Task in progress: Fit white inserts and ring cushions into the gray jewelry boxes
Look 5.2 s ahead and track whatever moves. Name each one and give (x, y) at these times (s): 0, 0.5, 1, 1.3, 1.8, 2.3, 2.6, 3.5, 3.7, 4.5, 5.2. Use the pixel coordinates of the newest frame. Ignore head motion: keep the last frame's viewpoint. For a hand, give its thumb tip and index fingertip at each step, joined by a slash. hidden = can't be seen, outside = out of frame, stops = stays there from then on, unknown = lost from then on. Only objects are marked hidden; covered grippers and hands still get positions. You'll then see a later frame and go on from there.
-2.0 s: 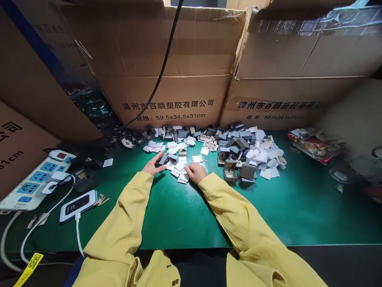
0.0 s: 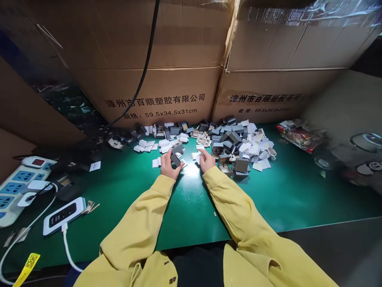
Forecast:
gray hinged jewelry box: (177, 155) (184, 157) (181, 155) (181, 156) (181, 158) (187, 162) (188, 162) stops
white folded insert: (195, 156) (195, 156) (195, 156) (196, 156) (198, 154) (188, 163) (187, 166) (186, 163) (185, 166) hidden hidden
left hand: (186, 164)/(172, 149) (189, 167)/(180, 151) (177, 160)/(180, 153) (181, 163)/(179, 152) (185, 168)/(178, 155) (189, 172)/(184, 158) (190, 173)/(185, 158) (190, 171)/(184, 157) (192, 173)/(184, 158) (188, 168)/(186, 158) (186, 164)/(185, 158)
right hand: (202, 157)/(198, 152) (189, 159)/(190, 161) unknown

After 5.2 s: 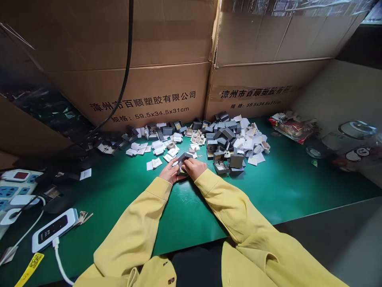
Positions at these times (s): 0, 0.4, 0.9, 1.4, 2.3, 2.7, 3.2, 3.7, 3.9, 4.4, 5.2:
gray hinged jewelry box: (184, 161) (184, 161) (183, 163) (156, 155) (170, 161) (175, 158) (183, 163) (185, 164) (185, 165) (186, 164) (181, 172)
white folded insert: hidden hidden hidden (156, 155) (170, 156) (175, 154) hidden hidden hidden hidden hidden
white square insert: hidden hidden hidden (176, 165) (183, 151) (192, 153) (186, 159) (185, 165) (185, 166) (185, 166) (178, 164)
left hand: (180, 165)/(180, 159) (181, 166)/(180, 159) (180, 168)/(180, 160) (152, 157)/(152, 149) (165, 160)/(172, 155) (168, 159)/(173, 156) (178, 163)/(183, 158) (181, 165)/(184, 159) (182, 165)/(185, 160) (182, 165)/(185, 160) (178, 165)/(182, 160)
right hand: (182, 165)/(184, 164) (182, 165)/(183, 165) (182, 167)/(183, 164) (183, 159)/(181, 158) (181, 150)/(183, 149) (193, 155)/(194, 150) (191, 157)/(188, 156) (189, 160)/(185, 159) (189, 159)/(186, 158) (189, 157)/(189, 152) (182, 165)/(179, 158)

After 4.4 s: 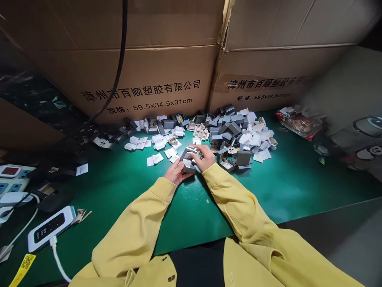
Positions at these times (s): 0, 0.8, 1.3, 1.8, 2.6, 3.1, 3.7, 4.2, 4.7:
gray hinged jewelry box: (189, 160) (184, 169) (134, 159) (158, 163) (162, 164) (160, 164) (166, 166) (164, 165) (163, 164)
white ring cushion: hidden hidden (178, 133) (178, 133) (178, 133) (180, 133) (181, 160) (180, 157) (178, 157)
left hand: (185, 162)/(188, 156) (181, 161)/(184, 156) (129, 152)/(139, 147) (154, 154)/(162, 150) (160, 155)/(166, 153) (159, 156)/(166, 155) (167, 157)/(176, 158) stops
right hand: (193, 153)/(192, 148) (185, 161)/(182, 154) (176, 157)/(175, 157) (173, 150)/(173, 152) (173, 140)/(176, 140) (183, 138)/(181, 131) (186, 165)/(179, 154) (185, 163)/(182, 150) (183, 163)/(182, 150)

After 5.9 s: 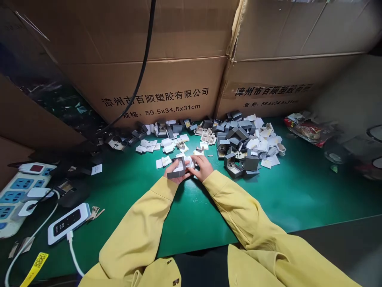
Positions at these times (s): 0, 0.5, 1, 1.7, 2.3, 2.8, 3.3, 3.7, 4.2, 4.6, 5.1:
gray hinged jewelry box: (177, 168) (170, 165) (177, 168) (180, 165) (180, 166) (183, 162) stops
white ring cushion: (189, 162) (196, 156) (196, 155) (195, 156) (196, 153) (197, 153) (189, 161) (188, 163) stops
left hand: (178, 159)/(188, 161) (171, 156)/(174, 154) (181, 164)/(179, 154) (179, 160)/(175, 155) (180, 170)/(174, 149) (184, 166)/(178, 152) (186, 170)/(180, 153) (187, 171)/(182, 154) (187, 171)/(184, 156) stops
right hand: (189, 168)/(188, 157) (196, 163)/(197, 156) (195, 161)/(197, 155) (193, 162)/(194, 154) (195, 159)/(196, 152) (196, 156)/(198, 150) (189, 168)/(189, 157) (190, 171)/(189, 161) (190, 173)/(189, 163) stops

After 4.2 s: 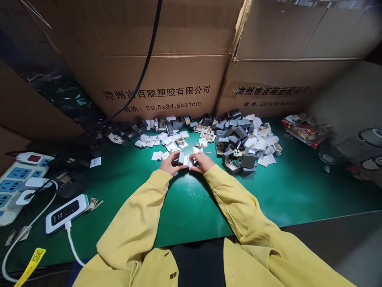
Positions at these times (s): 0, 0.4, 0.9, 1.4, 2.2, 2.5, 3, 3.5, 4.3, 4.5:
right hand: (189, 169)/(188, 159) (189, 169)/(187, 162) (191, 170)/(187, 161) (190, 175)/(186, 167) (191, 173)/(190, 169) (191, 171)/(189, 166) (187, 170)/(185, 161) (187, 171)/(186, 167) stops

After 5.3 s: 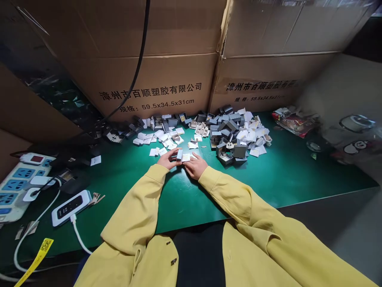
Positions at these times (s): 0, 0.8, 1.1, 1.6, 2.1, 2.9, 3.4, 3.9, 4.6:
gray hinged jewelry box: (182, 157) (184, 161) (184, 162) (186, 161) (191, 159) (189, 159) (189, 154) (235, 111) hidden
white ring cushion: (186, 158) (186, 168) (186, 167) (187, 168) (194, 165) hidden hidden hidden hidden
left hand: (183, 163)/(181, 149) (184, 159)/(184, 149) (185, 160)/(184, 154) (186, 162)/(186, 156) (190, 163)/(188, 149) (187, 163)/(189, 149) (188, 158)/(187, 144) (233, 118)/(239, 107) (178, 125)/(179, 120)
right hand: (185, 166)/(182, 165) (185, 158)/(182, 153) (185, 157)/(181, 152) (188, 155)/(183, 153) (191, 153)/(189, 147) (188, 160)/(188, 160) (189, 161)/(187, 146) unknown

